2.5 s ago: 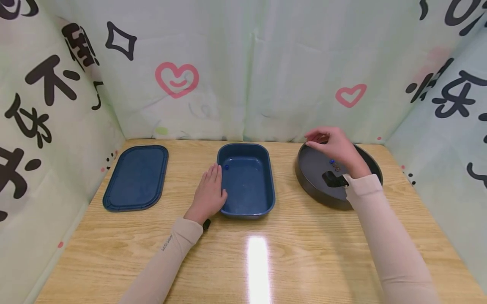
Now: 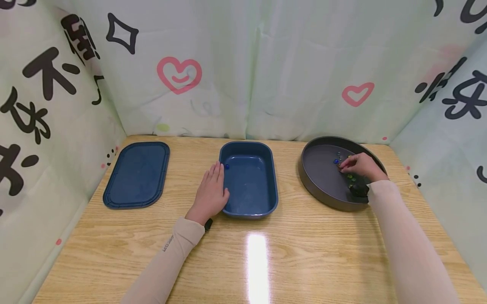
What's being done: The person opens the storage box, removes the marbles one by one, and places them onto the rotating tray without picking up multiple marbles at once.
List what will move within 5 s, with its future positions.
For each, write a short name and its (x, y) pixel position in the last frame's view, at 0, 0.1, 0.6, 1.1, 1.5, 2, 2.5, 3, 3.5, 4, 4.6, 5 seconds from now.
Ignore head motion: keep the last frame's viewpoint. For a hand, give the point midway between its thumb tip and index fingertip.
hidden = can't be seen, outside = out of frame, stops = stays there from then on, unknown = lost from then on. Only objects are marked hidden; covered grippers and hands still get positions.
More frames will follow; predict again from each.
reddish-brown marble: (341, 169) (341, 169) (341, 170) (342, 167) (343, 157) (336, 147) (320, 140) (293, 138) (267, 140) (249, 143) (244, 148) (244, 150)
right hand: (344, 170) (344, 171) (344, 172) (346, 168) (347, 160) (340, 150) (323, 142) (298, 138) (272, 140) (255, 143) (250, 148) (250, 150)

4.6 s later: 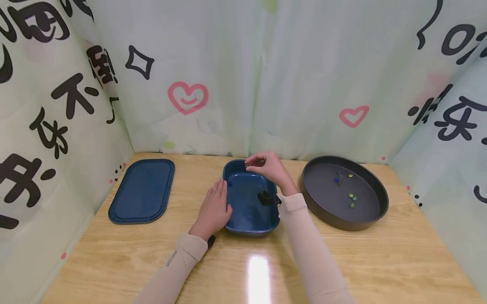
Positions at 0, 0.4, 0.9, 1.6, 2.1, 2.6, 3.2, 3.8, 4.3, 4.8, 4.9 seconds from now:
reddish-brown marble: (247, 165) (246, 168) (244, 169) (240, 172) (237, 173) (238, 177) (239, 181) (239, 181) (237, 183) stops
right hand: (252, 166) (252, 167) (250, 169) (246, 171) (243, 172) (244, 178) (245, 181) (246, 179) (248, 168) (269, 160) (275, 159)

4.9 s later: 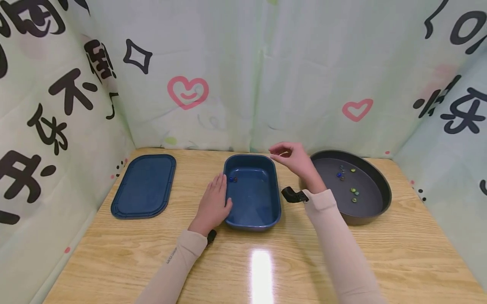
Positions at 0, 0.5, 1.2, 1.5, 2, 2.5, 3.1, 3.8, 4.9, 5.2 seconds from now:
right hand: (276, 154) (304, 154) (336, 155) (343, 157) (351, 161) (351, 164) (351, 171) stops

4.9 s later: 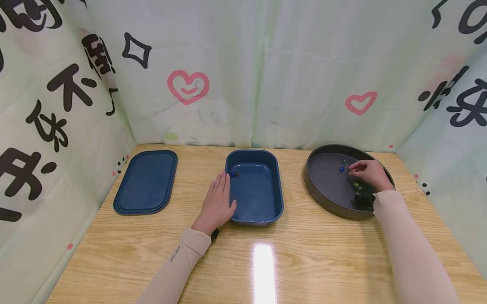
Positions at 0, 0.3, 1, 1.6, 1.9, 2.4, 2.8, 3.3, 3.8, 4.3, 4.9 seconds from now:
dark glass marble: (349, 171) (349, 169) (335, 158) (307, 156) (291, 155) (270, 156) (251, 160) (244, 163) (245, 175) (249, 181) (238, 186)
right hand: (353, 172) (353, 169) (338, 159) (312, 155) (297, 154) (276, 156) (257, 159) (251, 164) (251, 176) (255, 182) (262, 167)

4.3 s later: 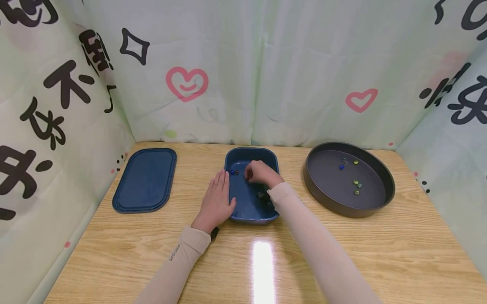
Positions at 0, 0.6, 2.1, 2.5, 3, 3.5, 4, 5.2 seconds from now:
dark glass marble: (248, 179) (233, 183) stops
right hand: (254, 180) (262, 165) (351, 151) (350, 158) (347, 163) (346, 167) (344, 170) (348, 167)

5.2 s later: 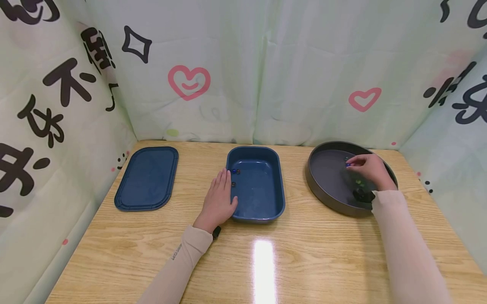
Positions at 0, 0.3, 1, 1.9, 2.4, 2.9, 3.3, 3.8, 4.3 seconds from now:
blue marble: (348, 165) (345, 162) (327, 154) (278, 150) (258, 153) (250, 156) (246, 161) (248, 171) (250, 177)
right hand: (350, 166) (347, 164) (330, 156) (283, 151) (263, 154) (255, 157) (252, 161) (255, 172) (258, 176)

